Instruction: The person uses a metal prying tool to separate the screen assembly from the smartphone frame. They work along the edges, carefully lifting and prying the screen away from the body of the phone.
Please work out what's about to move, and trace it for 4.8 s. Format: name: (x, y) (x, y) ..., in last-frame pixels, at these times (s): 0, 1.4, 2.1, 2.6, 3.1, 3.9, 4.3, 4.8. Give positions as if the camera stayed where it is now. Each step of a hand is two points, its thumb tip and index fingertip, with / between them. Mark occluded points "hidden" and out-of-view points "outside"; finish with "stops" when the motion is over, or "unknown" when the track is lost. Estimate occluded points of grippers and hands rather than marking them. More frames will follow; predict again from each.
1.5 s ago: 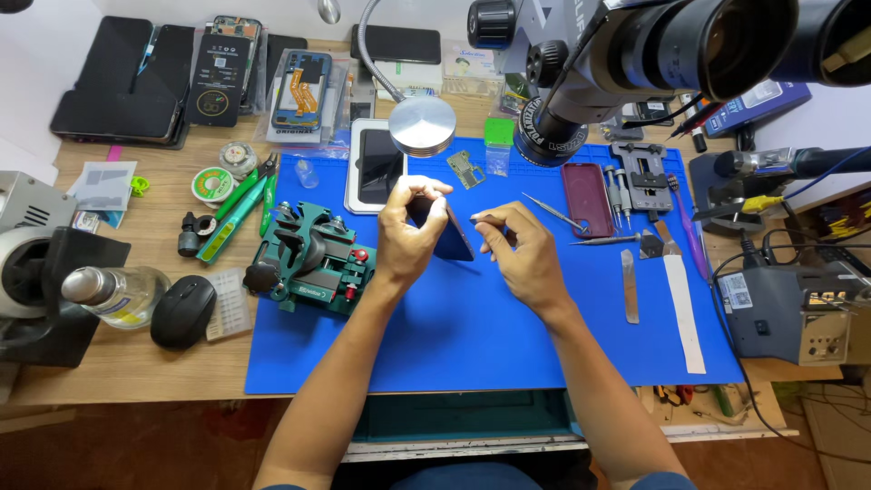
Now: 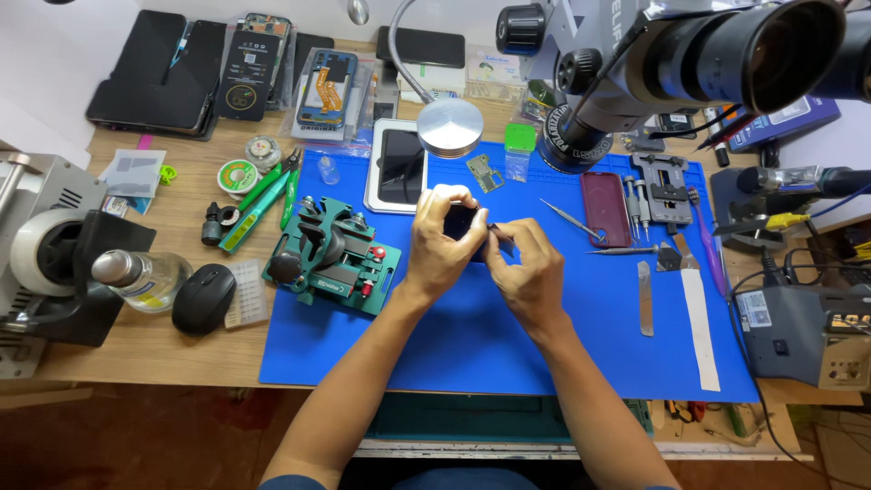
smartphone with cracked black screen: (463, 226) (503, 253) (504, 244) (501, 255) stops
small flat metal prying tool: (502, 240) (556, 254) (558, 246) stops
left hand: (486, 212)/(473, 205) (520, 252)/(520, 249) (526, 259)/(504, 200) (520, 269)/(530, 206) (520, 273)/(535, 213) (518, 266)/(530, 211) (519, 271)/(534, 215) (522, 272)/(537, 217)
right hand: (491, 231)/(492, 238) (529, 249)/(533, 252) (538, 240)/(541, 244) stops

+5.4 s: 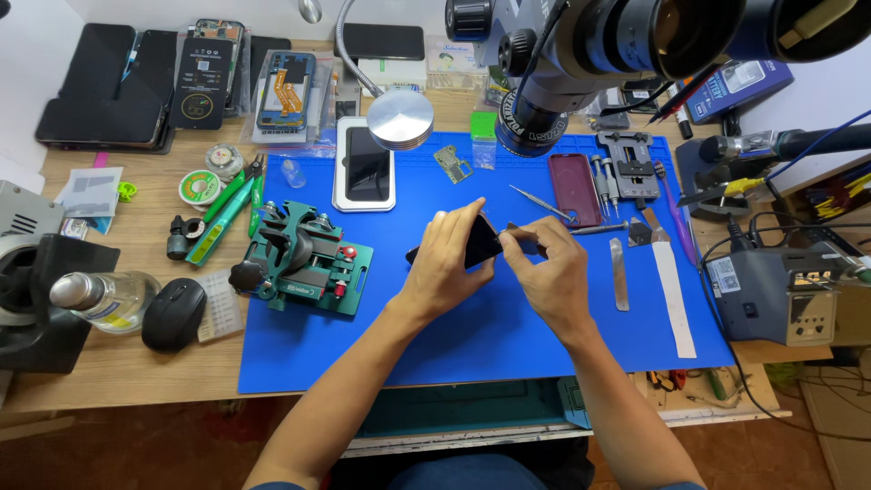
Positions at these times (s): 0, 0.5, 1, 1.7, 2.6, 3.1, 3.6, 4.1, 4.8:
smartphone with cracked black screen: (465, 246) (466, 246) (468, 245) (467, 247) (464, 256) (465, 258) (465, 251) (448, 256) (411, 238)
small flat metal prying tool: (523, 238) (528, 243) (527, 239) (530, 244) (531, 246) (533, 244) (542, 232) (511, 252) (485, 254)
left hand: (486, 253)/(484, 195) (488, 258)/(484, 201) (496, 262)/(480, 206) (503, 258)/(483, 211) (508, 267)/(493, 221) (509, 272)/(497, 225) (497, 264)/(478, 215) (480, 267)/(461, 215) (437, 247)/(413, 200)
right hand: (502, 233)/(505, 237) (505, 242)/(511, 247) (505, 239)/(506, 244) (503, 242)/(507, 247) (505, 239)/(517, 263) (502, 241)/(504, 245) (509, 227)/(509, 227) (499, 222)/(508, 205) (349, 178)/(382, 128)

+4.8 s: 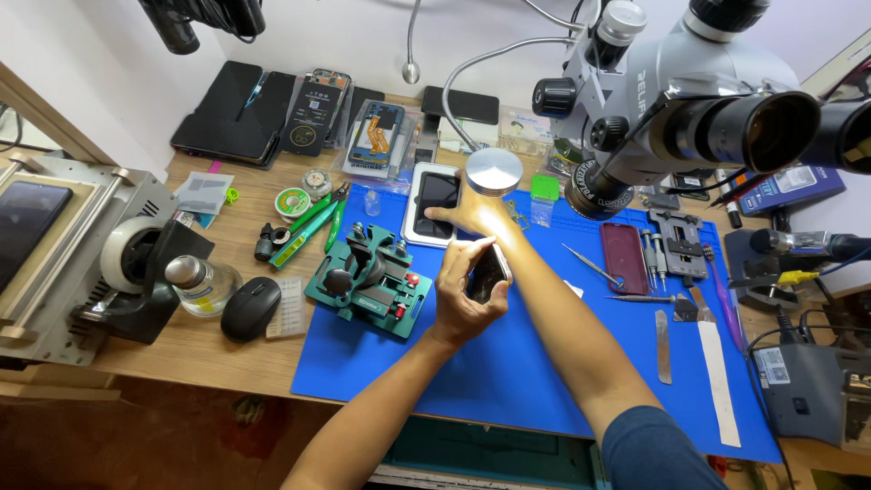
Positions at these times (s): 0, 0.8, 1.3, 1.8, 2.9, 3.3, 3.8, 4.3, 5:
smartphone with cracked black screen: (486, 272) (490, 277) (499, 286) (513, 313) (505, 319) (507, 320) (512, 306) (511, 310) (510, 297)
replacement phone screen assembly: (435, 204) (491, 205) (488, 203) (489, 217) (484, 217) (475, 208) (460, 197) (453, 203) (445, 213)
left hand: (509, 284)/(492, 240) (516, 286)/(499, 243) (525, 297)/(512, 252) (542, 334)/(545, 291) (542, 345)/(541, 303) (542, 343)/(542, 301) (541, 322)/(539, 278) (539, 328)/(542, 283) (535, 320)/(508, 281)
right hand: (426, 215)/(458, 176) (506, 160)/(483, 172) (504, 167)/(471, 174) (495, 214)/(479, 197) (491, 232)/(495, 207) (480, 221)/(491, 199) (470, 202)/(486, 184) (453, 215)/(454, 197) (560, 275)/(559, 270)

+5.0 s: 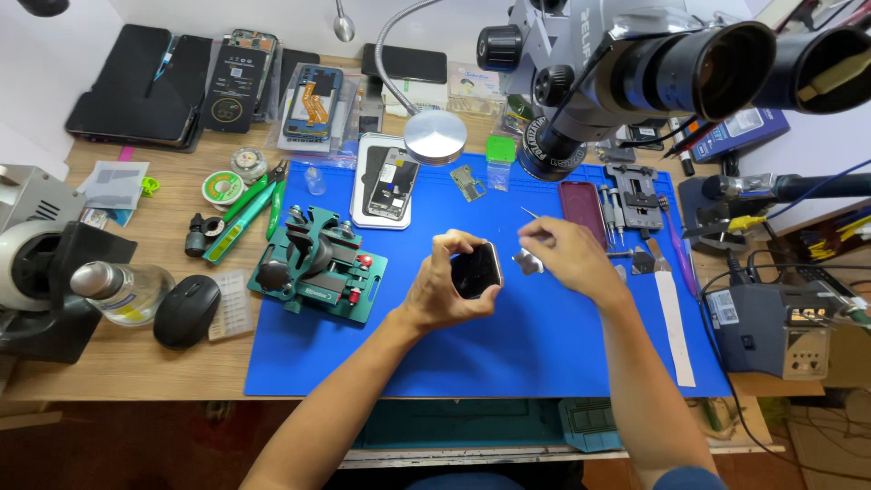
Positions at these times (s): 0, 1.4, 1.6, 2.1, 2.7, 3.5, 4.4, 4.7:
small flat metal prying tool: (528, 261) (552, 280) (548, 269) (548, 258) (548, 258) (545, 261) (541, 272) (548, 268)
left hand: (498, 292)/(467, 254) (487, 277)/(448, 253) (490, 279)/(450, 256) (500, 284)/(461, 262) (514, 285)/(477, 267) (524, 292)/(486, 272) (516, 292)/(497, 280) (517, 300)/(496, 286)
right hand: (521, 242)/(520, 236) (526, 264)/(521, 258) (526, 262)/(522, 251) (513, 266)/(513, 262) (513, 259)/(525, 282) (518, 262)/(537, 289) (519, 263)/(531, 293) (517, 266)/(519, 281)

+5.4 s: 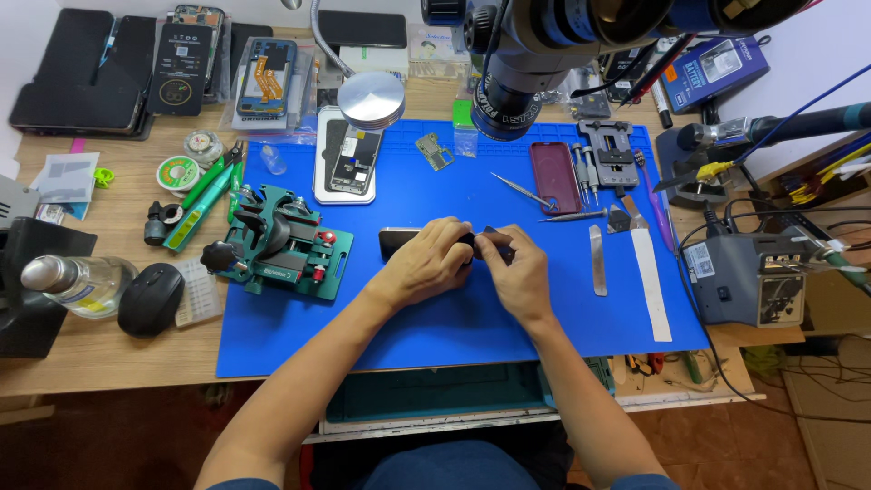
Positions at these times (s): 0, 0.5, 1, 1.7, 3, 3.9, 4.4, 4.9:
smartphone with cracked black screen: (426, 244) (427, 249) (438, 243) (437, 233) (435, 230) (442, 230) (455, 235) (466, 239)
small flat metal prying tool: (498, 245) (499, 252) (503, 252) (495, 260) (493, 261) (505, 252) (511, 268) (518, 272)
left hand: (473, 258)/(463, 254) (471, 275)/(471, 248) (471, 265)/(449, 238) (469, 260)/(443, 199) (473, 258)/(454, 233) (477, 258)/(436, 200) (485, 267)/(454, 219) (496, 268)/(474, 217)
right hand: (477, 236)/(478, 242) (479, 246)/(480, 247) (484, 249)/(487, 250) (476, 256)/(480, 259) (477, 261)/(477, 261) (479, 247)/(480, 251) (492, 263)/(491, 261) (503, 262)/(497, 266)

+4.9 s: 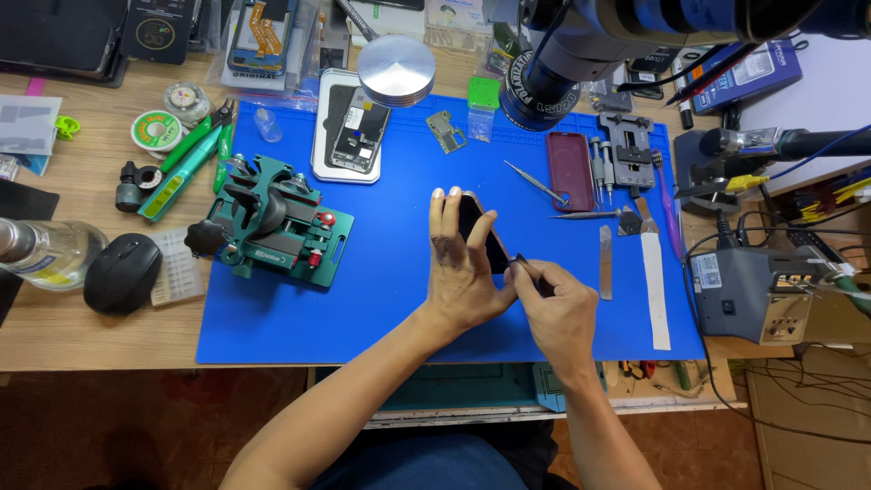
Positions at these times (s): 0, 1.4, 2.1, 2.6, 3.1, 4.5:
smartphone with cracked black screen: (480, 234) (473, 235) (459, 226) (471, 238) (464, 230) (485, 216)
small flat metal prying tool: (533, 275) (526, 248) (525, 265) (518, 256) (507, 259) (561, 227)
left hand: (507, 267)/(493, 213) (501, 271)/(479, 221) (498, 259)/(466, 215) (480, 235)/(459, 205) (484, 234)/(455, 206) (452, 216)/(426, 180)
right hand: (519, 264)/(511, 266) (508, 250)/(508, 257) (514, 260)/(506, 261) (498, 248)/(498, 250) (497, 250)/(497, 251) (544, 217)/(543, 224)

